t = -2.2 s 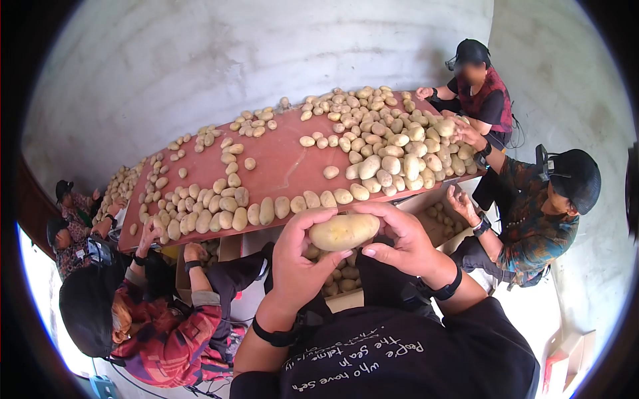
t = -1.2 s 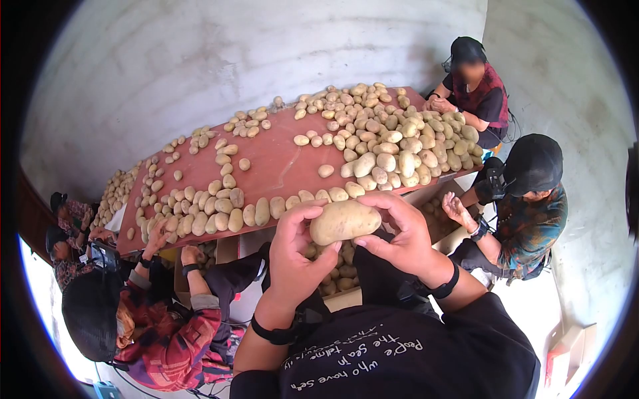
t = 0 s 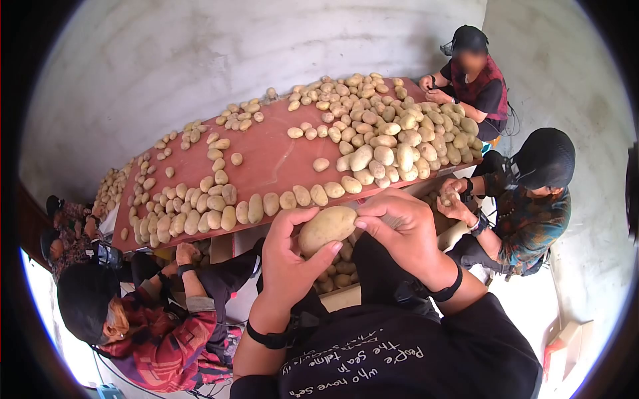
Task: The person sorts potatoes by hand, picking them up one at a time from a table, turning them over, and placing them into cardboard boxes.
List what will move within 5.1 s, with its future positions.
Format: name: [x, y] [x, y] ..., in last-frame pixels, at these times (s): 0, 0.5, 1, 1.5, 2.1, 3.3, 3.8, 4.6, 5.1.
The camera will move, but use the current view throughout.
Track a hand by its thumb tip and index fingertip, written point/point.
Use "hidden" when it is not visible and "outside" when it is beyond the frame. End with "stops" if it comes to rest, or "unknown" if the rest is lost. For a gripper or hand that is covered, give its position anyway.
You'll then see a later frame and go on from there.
large oval potato: [327, 229] [324, 227] [318, 223] [313, 217] [308, 215] [323, 254] hidden hidden hidden
small round potato: [321, 165] [321, 165] [321, 165] [321, 165] [321, 165] [321, 165] [321, 165] [309, 184] hidden
left hand: [337, 246]/[316, 213] [333, 241]/[313, 212] [329, 237]/[306, 210] [326, 230]/[302, 205] [325, 231]/[298, 207] [322, 254]/[317, 242] [249, 255]/[272, 250] [248, 257]/[271, 258] [251, 261]/[272, 260]
right hand: [360, 223]/[362, 216] [355, 214]/[355, 211] [348, 208]/[348, 205] [343, 199]/[343, 198] [348, 197]/[346, 194] [334, 261]/[326, 242] [324, 179]/[323, 178] [308, 193]/[303, 182] [327, 204]/[326, 204]

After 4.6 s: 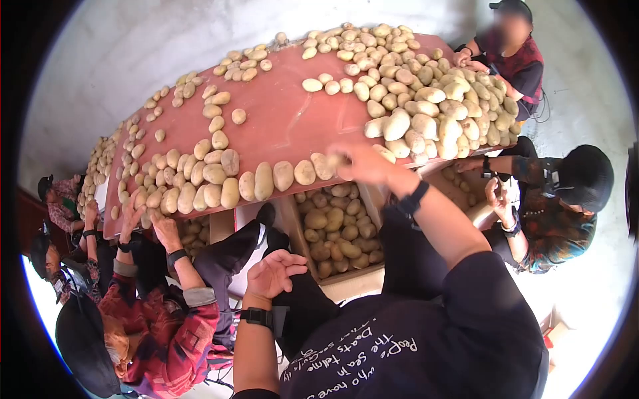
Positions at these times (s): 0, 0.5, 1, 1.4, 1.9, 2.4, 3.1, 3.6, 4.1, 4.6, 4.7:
round tan potato: [375, 109] [375, 109] [364, 128] [351, 148] [331, 182] hidden hidden hidden hidden hidden hidden
left hand: [260, 260]/[288, 260] [264, 265]/[290, 261] [258, 262]/[286, 255] [264, 254]/[288, 254] [281, 251]/[305, 252] [288, 253]/[304, 251] [343, 190]/[349, 194] [315, 158]/[321, 162] [300, 148]/[305, 152] [298, 147]/[307, 138] [300, 145]/[312, 135]
right hand: [337, 174]/[330, 156] [359, 188]/[358, 187] [371, 116]/[373, 113] [362, 120]/[361, 114] [343, 183]/[327, 174] [354, 234]/[355, 232] [359, 195]/[352, 195] [363, 80]/[365, 78] [362, 104]/[355, 89] [351, 119]/[347, 107] [335, 126]/[334, 114]

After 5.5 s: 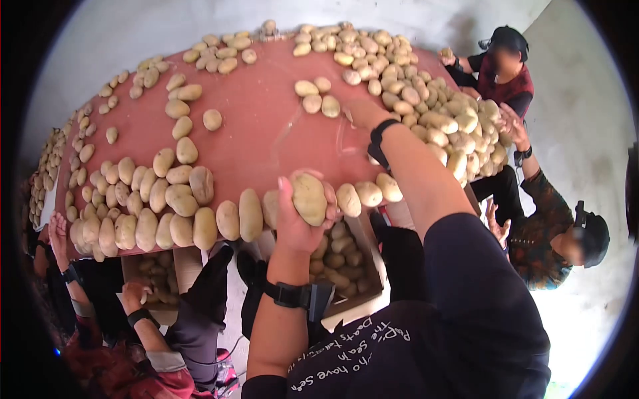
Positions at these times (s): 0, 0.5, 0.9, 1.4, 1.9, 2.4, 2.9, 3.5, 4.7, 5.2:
yellow oval potato: [309, 199] [354, 248] hidden hidden hidden hidden hidden hidden hidden hidden
yellow oval potato: [348, 113] [352, 133] [360, 198] [359, 214] [371, 229] [325, 260] hidden hidden hidden hidden
plump yellow potato: [378, 114] [378, 114] [378, 114] [375, 116] [370, 119] [373, 208] [367, 203] [375, 230] hidden hidden
round pale potato: [330, 106] [330, 106] [330, 106] [330, 106] [330, 106] [330, 106] [330, 106] [330, 106] [330, 110] [334, 129]
left hand: [277, 176]/[318, 176] [362, 252]/[356, 240] [341, 184]/[367, 194] [349, 185]/[369, 199] [371, 225]/[384, 213] [337, 257]/[322, 259] [351, 219]/[364, 225] [373, 235]/[373, 208] [362, 242]/[361, 247] [352, 235]/[354, 232]
right hand: [354, 123]/[349, 115] [353, 133]/[345, 126] [379, 184]/[359, 171] [376, 123]/[366, 117] [372, 126]/[359, 113] [382, 203]/[340, 197] [385, 209]/[341, 191] [416, 197]/[387, 196] [313, 100]/[319, 89] [311, 125]/[318, 115]

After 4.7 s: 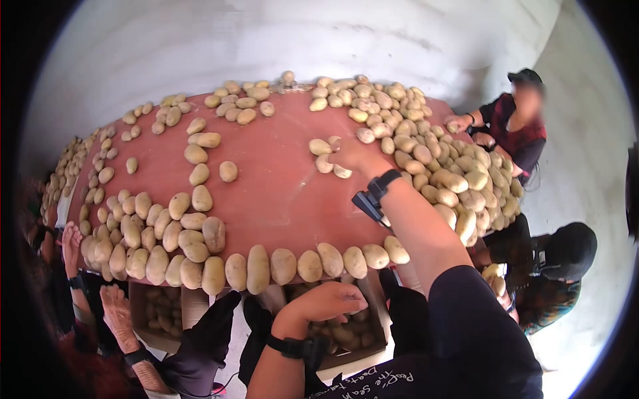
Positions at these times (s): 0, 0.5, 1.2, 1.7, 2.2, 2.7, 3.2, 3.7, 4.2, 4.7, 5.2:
round pinkish potato: [324, 164] [325, 176] [309, 287] [327, 313] hidden hidden hidden hidden hidden hidden hidden
round pale potato: [342, 170] [345, 190] [352, 308] hidden hidden hidden hidden hidden hidden hidden hidden
pale yellow oval potato: [319, 147] [319, 147] [319, 147] [319, 147] [319, 147] [319, 148] [323, 148] [317, 192] [330, 322] hidden hidden
small pinkish potato: [334, 143] [334, 143] [334, 143] [334, 143] [334, 143] [329, 156] [320, 174] [308, 203] [258, 279] [315, 315] hidden
left hand: [364, 304]/[364, 308] [354, 298]/[357, 294] [298, 275]/[320, 261] [310, 274]/[325, 270] [283, 249]/[298, 244] [273, 233]/[289, 228] [278, 233]/[292, 226] [272, 249]/[288, 243] [245, 258]/[265, 262] [272, 263]/[301, 271] [261, 253]/[278, 251]
right hand: [326, 161]/[332, 149] [322, 187]/[331, 176] [348, 322]/[342, 304] [327, 322]/[320, 304] [315, 278]/[301, 278] [318, 149]/[324, 137] [321, 158]/[328, 141] [317, 199]/[308, 188] [331, 325]/[325, 321] [319, 300]/[301, 301] [309, 309]/[300, 310]

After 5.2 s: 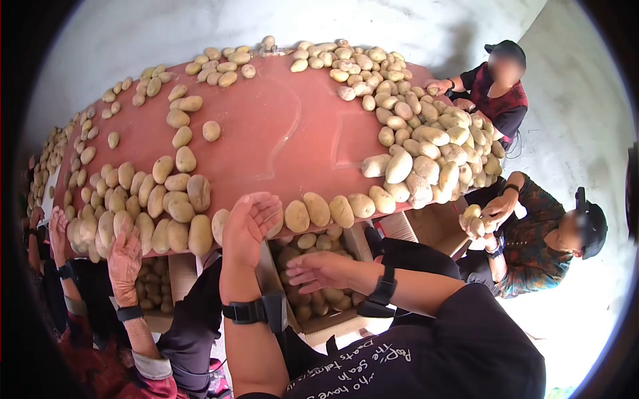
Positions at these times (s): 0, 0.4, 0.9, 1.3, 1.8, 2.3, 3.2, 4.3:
pinkish blotchy potato: [346, 93] [346, 93] [346, 91] [345, 90] [325, 103] [331, 161] [286, 249] hidden
tan oval potato: [341, 210] [341, 210] [341, 210] [341, 210] [341, 210] [341, 210] [341, 210] [345, 181]
left hand: [247, 198]/[265, 197] [362, 238]/[369, 225] [393, 254]/[416, 248] [369, 217]/[394, 206] [365, 220]/[388, 209] [314, 247]/[353, 244] [217, 221]/[230, 187] [345, 198]/[336, 171]
right hand: [298, 261]/[289, 265] [310, 84]/[296, 81] [333, 61]/[330, 62] [349, 100]/[349, 81] [332, 117]/[327, 97] [343, 187]/[313, 147] [346, 204]/[343, 193] [350, 190]/[348, 165]

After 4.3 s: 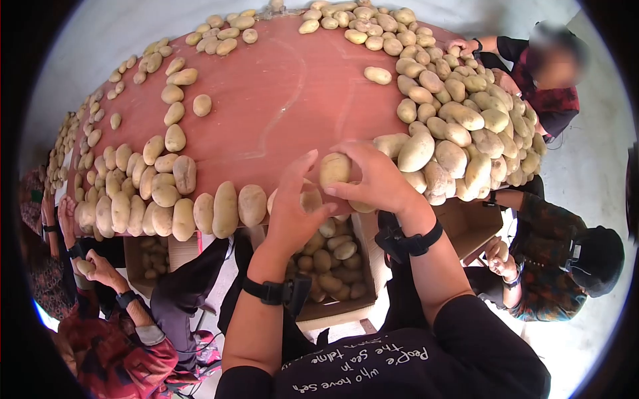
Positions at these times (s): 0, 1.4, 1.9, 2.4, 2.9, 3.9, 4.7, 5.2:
short pale potato: [361, 203] [331, 258] hidden hidden hidden hidden hidden hidden
pale oblong potato: hidden [380, 189] [354, 205] [324, 279] hidden hidden hidden hidden
tan oblong potato: [305, 198] [305, 198] [305, 198] [303, 202] [316, 187] hidden hidden hidden
tan egg-shaped potato: [280, 206] [280, 206] [280, 206] [280, 206] [280, 206] [329, 235] hidden hidden
brownish oval potato: [252, 204] [252, 204] [252, 204] [252, 204] [252, 204] [252, 204] [265, 206] [274, 205]
left hand: [328, 196]/[318, 161] [340, 243]/[345, 251] [336, 240]/[341, 234] [326, 300]/[324, 282] [313, 264]/[306, 257] [301, 257]/[292, 250] [272, 219]/[265, 186] [276, 215]/[268, 188]
right hand: [334, 188]/[338, 153] [381, 198]/[385, 184] [356, 211]/[340, 189] [303, 219]/[292, 184] [318, 207]/[306, 170] [327, 243]/[322, 227] [312, 244]/[307, 229] [304, 244]/[289, 223]

